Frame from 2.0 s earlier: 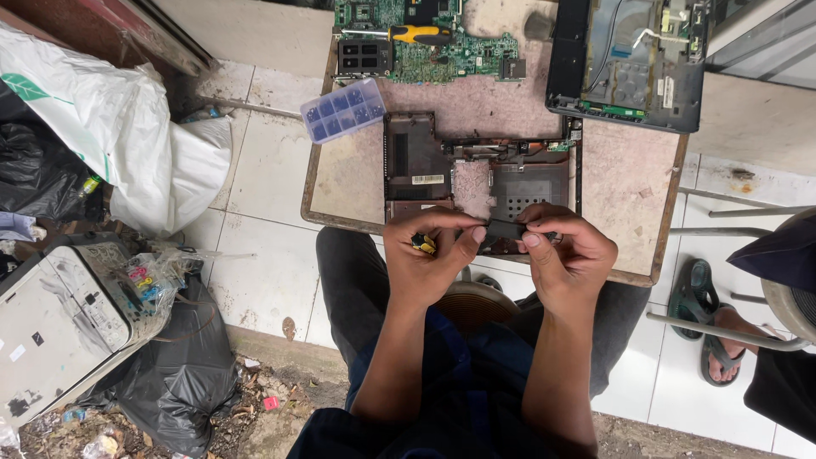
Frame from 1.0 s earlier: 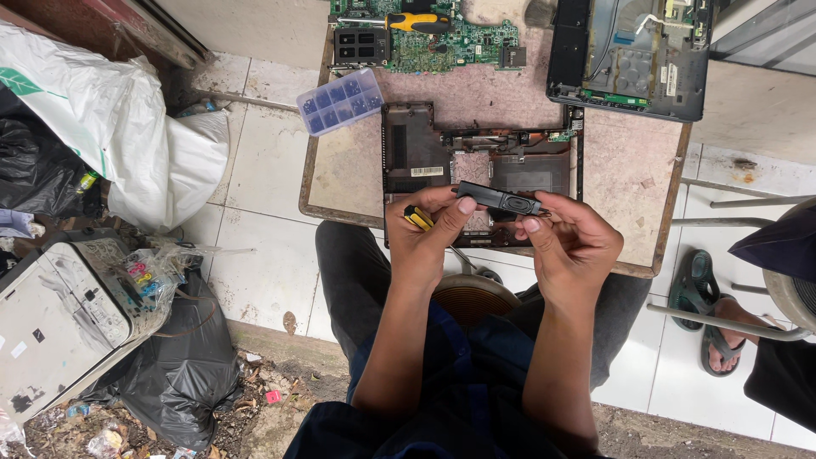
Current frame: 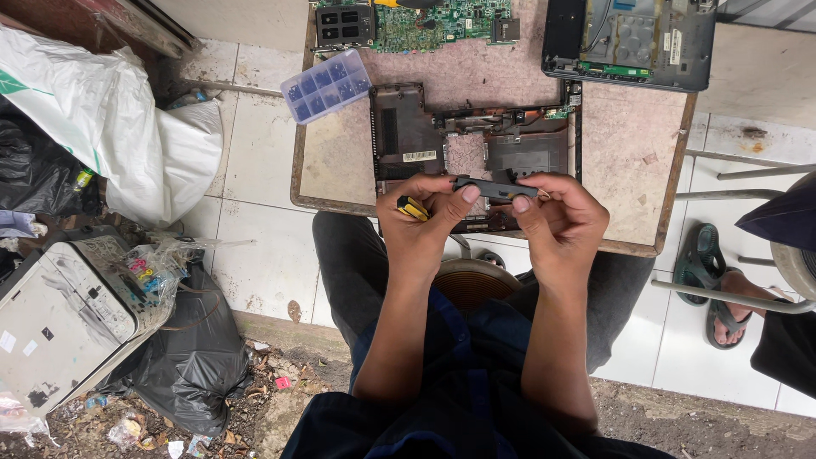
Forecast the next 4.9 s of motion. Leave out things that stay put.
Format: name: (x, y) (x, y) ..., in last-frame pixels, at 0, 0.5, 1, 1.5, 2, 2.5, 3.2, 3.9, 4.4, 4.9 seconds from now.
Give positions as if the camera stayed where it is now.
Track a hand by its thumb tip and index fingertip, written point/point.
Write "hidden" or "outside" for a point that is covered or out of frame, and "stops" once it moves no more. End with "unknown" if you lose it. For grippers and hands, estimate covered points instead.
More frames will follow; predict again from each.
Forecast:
black laptop speaker module with wire: (495, 190) (507, 177) (494, 184) (498, 186) (483, 185) (424, 172) (501, 192) (540, 145) (536, 151) (535, 152)
small yellow and black screwdriver: (413, 208) (415, 215) (404, 208) (404, 206) (409, 199) (364, 201) (329, 207) (369, 157) stops
left hand: (474, 188)/(458, 184) (477, 188)/(467, 162) (458, 186)/(451, 184) (458, 186)/(451, 185) (459, 176)/(463, 190) (400, 164)/(406, 181) (360, 168)/(375, 181) (386, 152)/(373, 145) stops
right hand: (515, 201)/(521, 187) (520, 190)/(533, 192) (515, 190)/(527, 192) (529, 199)/(544, 181) (505, 201)/(521, 181) (496, 186)/(500, 180) (518, 174)/(506, 171) (561, 143)/(596, 122) (573, 136)/(593, 127) (576, 133)/(591, 137)

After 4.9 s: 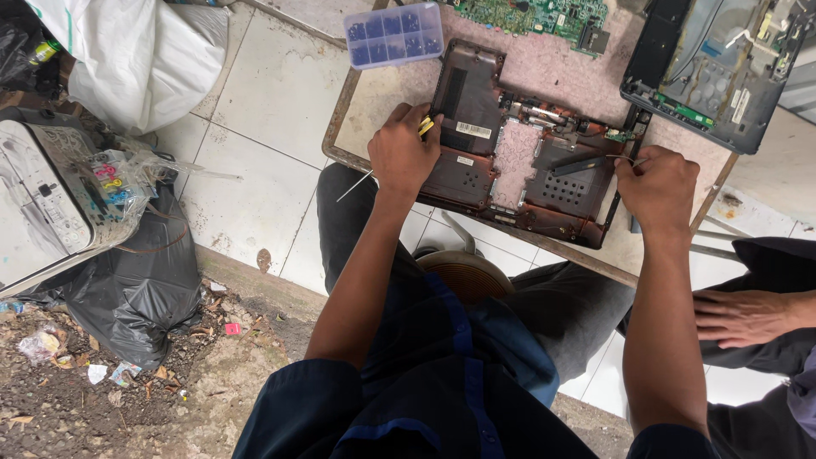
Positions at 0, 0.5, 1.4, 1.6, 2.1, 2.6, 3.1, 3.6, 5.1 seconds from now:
black laptop speaker module with wire: (574, 166) (566, 154) (482, 171) (477, 172) (483, 183) (506, 190) (486, 196) (452, 182) (436, 199)
small yellow and black screwdriver: (422, 129) (424, 160) (444, 203) (440, 214) (433, 200) (440, 204) (424, 210) (413, 172) (375, 179)
left hand: (438, 119)/(428, 109) (470, 159)/(463, 135) (461, 170)/(472, 170) (466, 170)/(468, 180) (481, 191)/(476, 180) (495, 198)/(499, 179) (478, 206)/(484, 204) (442, 187)/(448, 168) (409, 179)/(410, 172)
right hand: (621, 159)/(633, 167) (596, 166)/(596, 167) (525, 186)/(523, 173) (537, 184)/(533, 173) (569, 177)/(566, 177) (536, 207)/(532, 171) (509, 208)/(515, 184) (482, 193)/(476, 182) (463, 209)/(457, 200)

